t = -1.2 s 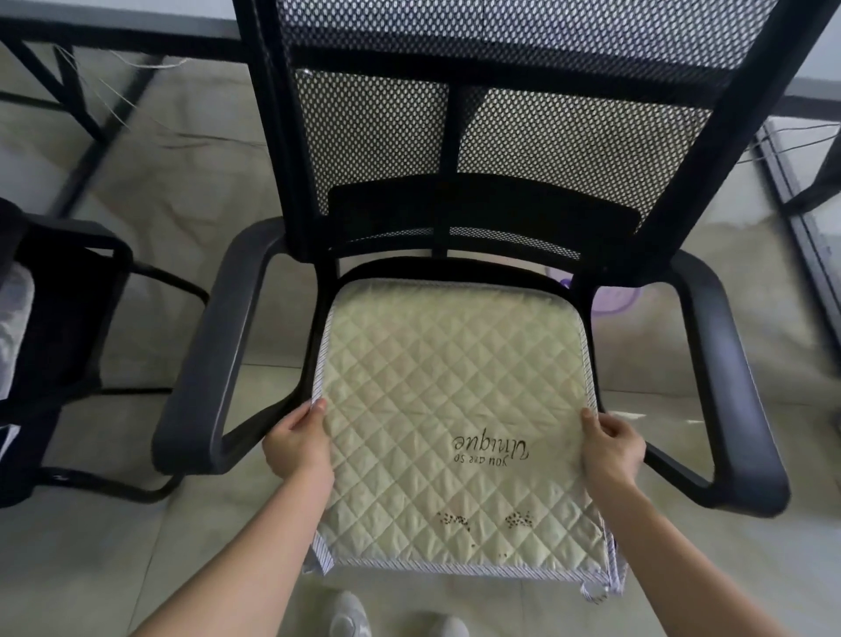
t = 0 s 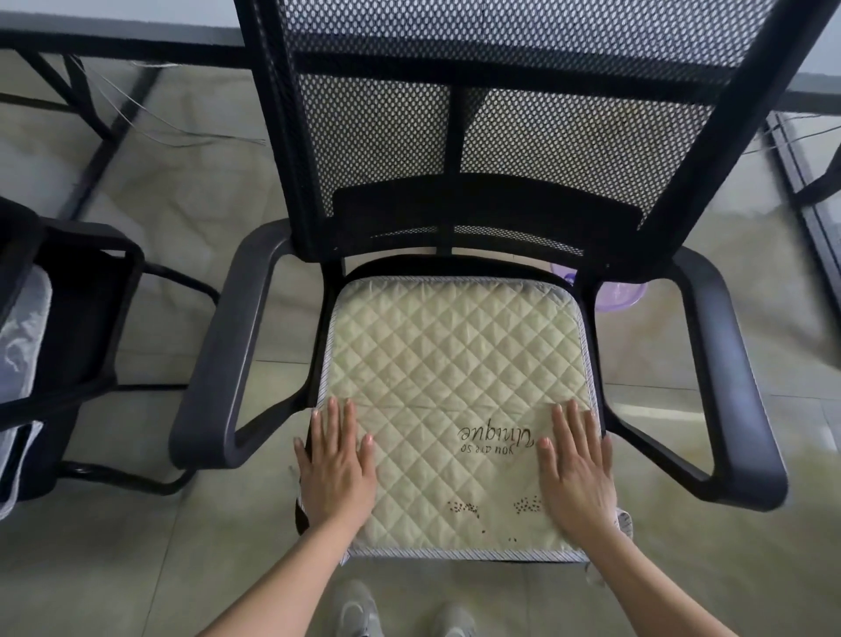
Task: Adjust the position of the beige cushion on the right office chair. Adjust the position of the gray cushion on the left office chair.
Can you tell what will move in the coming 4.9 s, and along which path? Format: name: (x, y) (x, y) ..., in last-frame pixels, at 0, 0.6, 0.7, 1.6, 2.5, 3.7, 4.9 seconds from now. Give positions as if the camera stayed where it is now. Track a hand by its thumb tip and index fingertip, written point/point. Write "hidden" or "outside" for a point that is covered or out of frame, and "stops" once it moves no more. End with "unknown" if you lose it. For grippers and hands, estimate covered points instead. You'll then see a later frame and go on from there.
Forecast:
beige quilted cushion: (457, 418) (457, 400) stops
gray quilted cushion: (17, 361) (17, 361) (17, 361) (17, 361) (17, 361) (12, 400) (40, 391)
left hand: (364, 436)/(340, 397) (251, 381)/(247, 366) (153, 370)/(160, 359) unknown
right hand: (546, 439)/(559, 400) (525, 377)/(503, 387) (475, 366)/(450, 384) unknown

